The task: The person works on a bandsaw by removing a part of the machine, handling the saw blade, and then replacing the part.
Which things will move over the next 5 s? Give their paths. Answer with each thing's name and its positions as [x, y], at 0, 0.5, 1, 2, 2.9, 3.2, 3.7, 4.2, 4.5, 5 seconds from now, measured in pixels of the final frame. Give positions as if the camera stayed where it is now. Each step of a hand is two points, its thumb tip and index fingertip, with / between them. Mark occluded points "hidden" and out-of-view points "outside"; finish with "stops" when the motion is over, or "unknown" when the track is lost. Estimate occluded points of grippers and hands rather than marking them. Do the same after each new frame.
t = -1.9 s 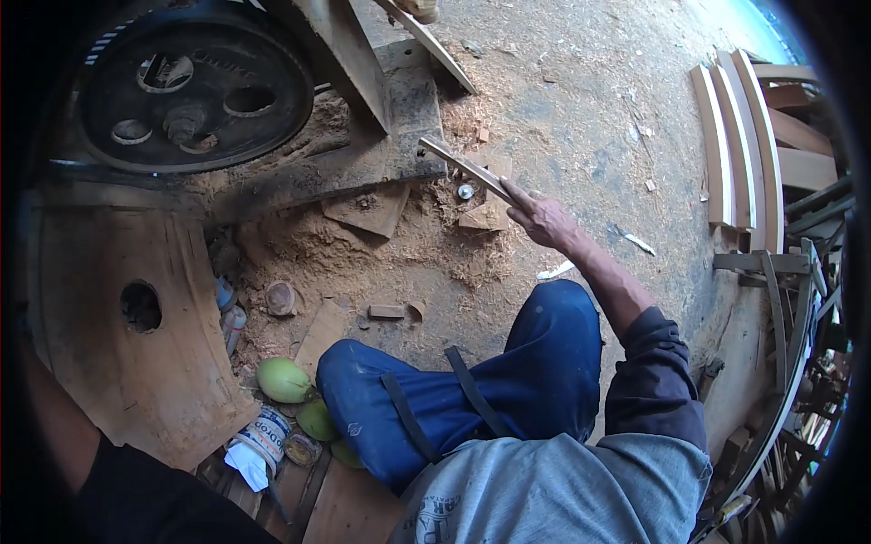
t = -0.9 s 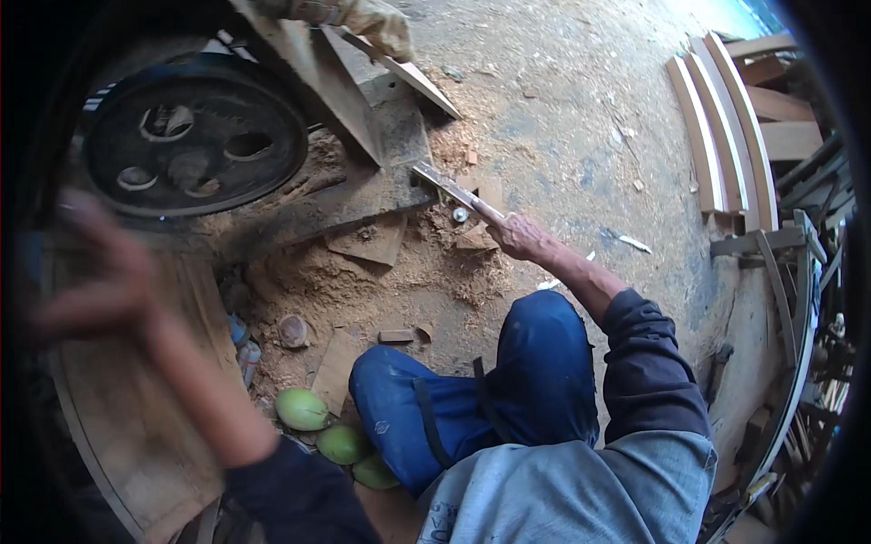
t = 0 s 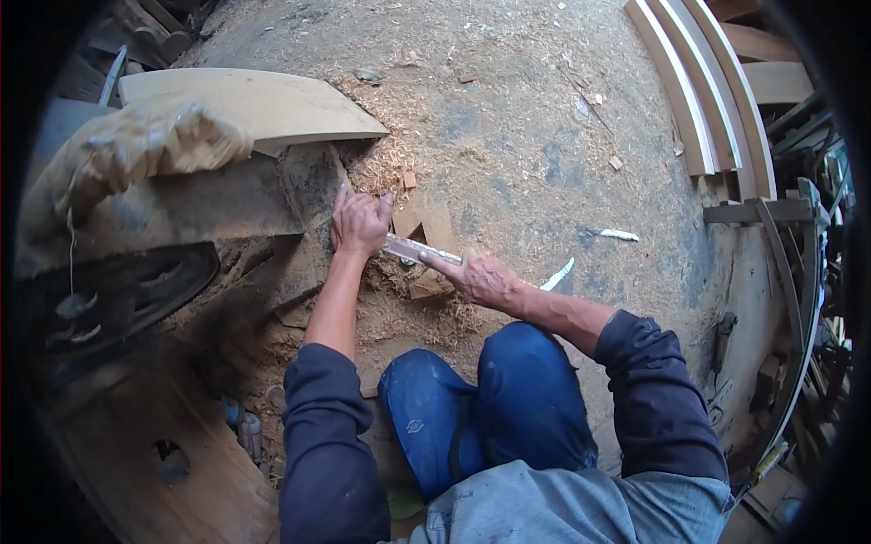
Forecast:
long pale wooden stick: [425, 254] [427, 257] [552, 266] [411, 289] [503, 319] [500, 339] [494, 343] [496, 321] stops
large notched wooden block: [429, 245] [429, 245] [429, 245] [419, 230] [570, 284] [555, 294] [559, 306] [594, 248] [563, 274] [558, 264]
left hand: [387, 194]/[379, 208] [378, 205]/[369, 216] [508, 289]/[500, 277] [405, 359]/[397, 361] [498, 368]/[477, 371] [497, 367]/[495, 369] [488, 360]/[491, 365] [478, 354]/[479, 364] stops
right hand: [456, 278]/[424, 256] [456, 270]/[423, 254] [568, 274]/[550, 255] [410, 283]/[395, 262] [559, 321]/[579, 298] [544, 334]/[567, 307] [550, 347]/[567, 304] [574, 299]/[589, 267] [584, 293]/[584, 261] [574, 300]/[571, 275]

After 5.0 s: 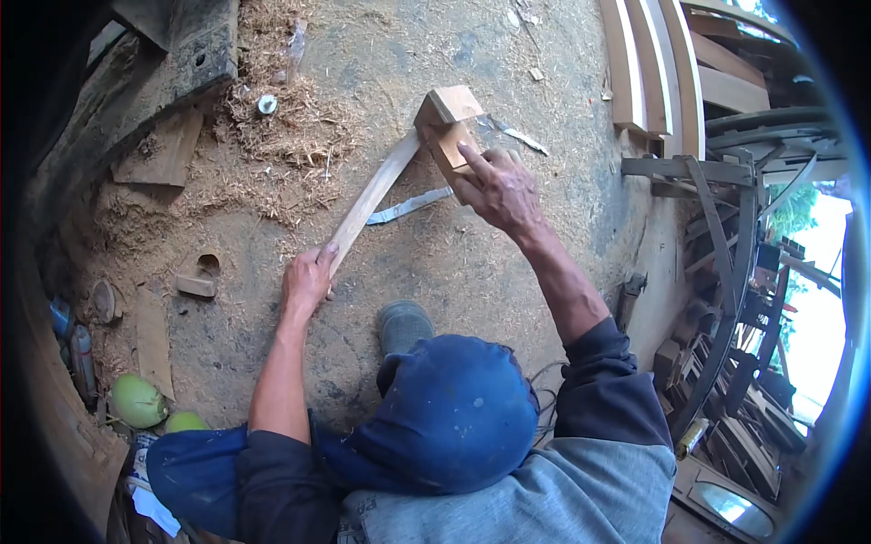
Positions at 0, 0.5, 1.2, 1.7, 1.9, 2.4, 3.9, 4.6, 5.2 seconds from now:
large notched wooden block: [452, 133] [454, 163] [506, 107] [438, 129] [509, 82] [480, 97] [505, 151] stops
left hand: [330, 242]/[331, 266] [334, 245]/[332, 268] [332, 238]/[330, 262] [325, 241]/[322, 265] [327, 241]/[323, 265] [320, 234]/[316, 260] [172, 217]/[184, 205] unknown
right hand: [465, 183]/[466, 152] [478, 204]/[476, 165] [476, 146]/[499, 100] [450, 157]/[453, 112] [488, 114]/[520, 75] [455, 148]/[467, 99] unknown

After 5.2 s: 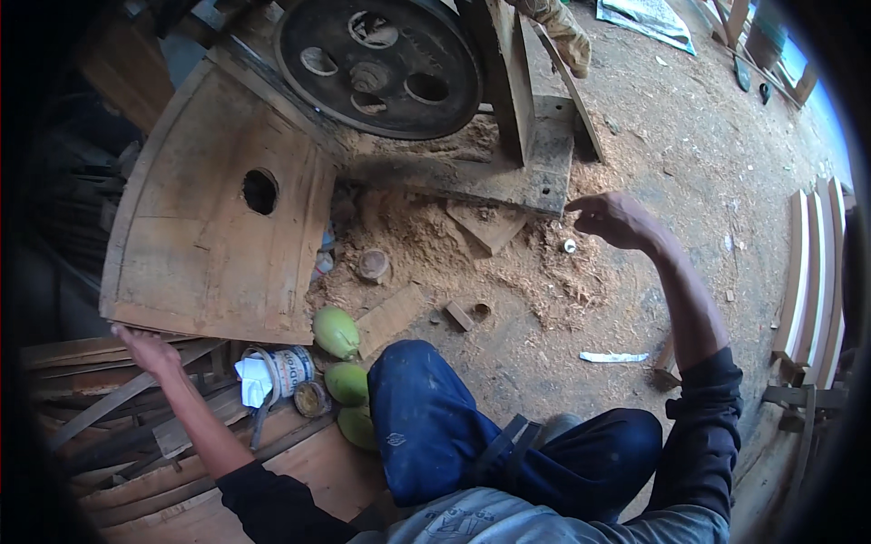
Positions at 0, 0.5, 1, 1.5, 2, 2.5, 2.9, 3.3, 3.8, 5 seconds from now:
wooden wheel cover panel with hole: [225, 211] [242, 193] [355, 61] [372, 30] [346, 38] [349, 33] [342, 32] [358, 11] outside [325, 73]
small wooden wedge block: [460, 317] [449, 318] [605, 204] [513, 39] hidden hidden hidden [608, 211] stops
left hand: [112, 329]/[123, 313] [140, 257]/[132, 245] [421, 1]/outside outside outside [475, 2]/outside [464, 0]/outside [454, 10]/[461, 7] [467, 2]/[466, 0] unknown
right hand: [576, 222]/[565, 208] [457, 332]/[457, 325] [593, 212]/[587, 196] [509, 21]/[504, 8] [503, 46]/[504, 47] [492, 17]/[513, 5] [483, 6]/[510, 3] [489, 6]/[505, 2] [500, 37]/outside unknown

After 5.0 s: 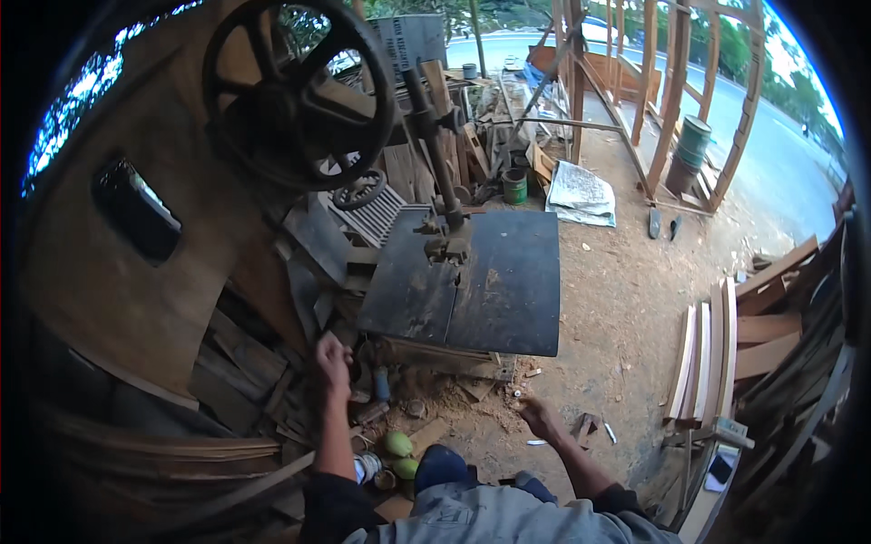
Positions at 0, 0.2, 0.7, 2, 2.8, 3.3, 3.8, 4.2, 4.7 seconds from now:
large spoked bandsaw wheel: [297, 92] [297, 92] [300, 90] [263, 123] [311, 120] [311, 120] [311, 120] [282, 100] [282, 94]
left hand: [337, 343]/[334, 336] [275, 273]/[276, 266] [237, 58]/[244, 65] [245, 54]/[238, 47] [415, 211]/[413, 205] [413, 226]/[416, 234] [381, 221]/[383, 226] [229, 63]/[234, 62] [260, 33]/[263, 32]
right hand: [522, 413]/[522, 404] [442, 315]/[434, 302] [497, 204]/[500, 193] [537, 308]/[561, 295] [538, 307]/[561, 293] [537, 310]/[559, 299] stops

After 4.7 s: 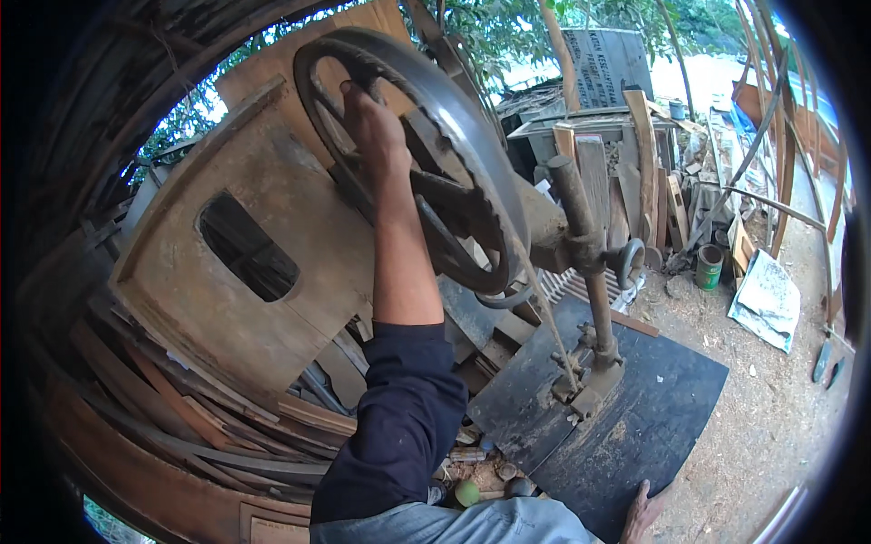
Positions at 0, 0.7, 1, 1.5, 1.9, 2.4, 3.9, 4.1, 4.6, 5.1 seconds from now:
toothed bandsaw blade: [524, 258] [524, 258] [524, 258] [524, 258] [524, 258] [529, 283] [498, 295] [498, 295] [498, 307] [494, 308]
left hand: [344, 87]/[364, 77] [420, 295]/[429, 290] [469, 268]/[479, 273] [494, 265]/[499, 266] [490, 276]/[489, 273] [492, 270]/[490, 259] [329, 153]/[334, 152] [461, 306]/[475, 296] [519, 324]/[526, 295] [520, 321]/[534, 302]
right hand: [646, 486]/[674, 479] [607, 484]/[618, 470] [498, 348]/[517, 332] [525, 279]/[542, 277] [527, 288]/[538, 282] [560, 315]/[565, 299] [670, 459]/[693, 442] stops

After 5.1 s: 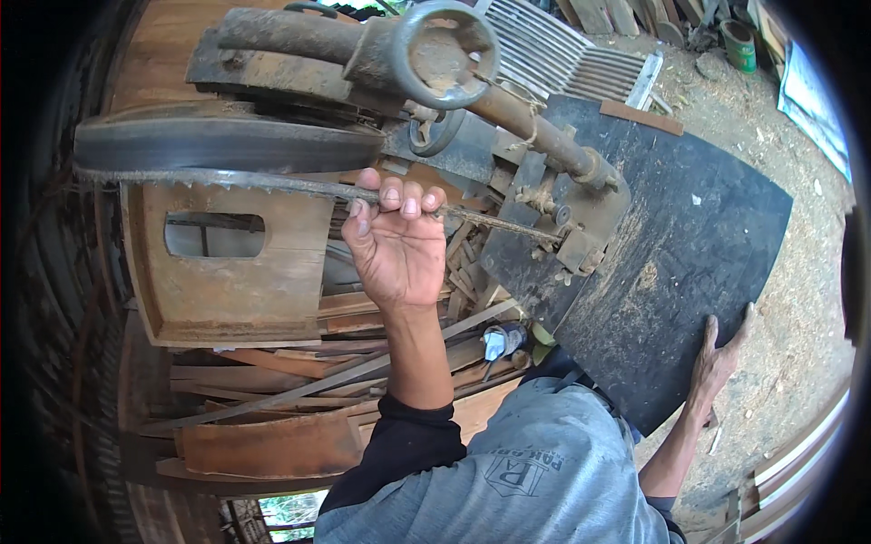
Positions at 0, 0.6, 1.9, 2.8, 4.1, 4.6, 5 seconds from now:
large spoked bandsaw wheel: [229, 144] [229, 144] [229, 144] [233, 96] [264, 106] [248, 80] [239, 100]
toothed bandsaw blade: [347, 192] [394, 141] [412, 111] [390, 143] stops
left hand: [356, 207]/[366, 171] [370, 197]/[387, 162] [373, 186]/[393, 158] [108, 121]/[122, 91] [151, 131]/[152, 126] [141, 104]/[151, 92] [175, 93]/[172, 74]

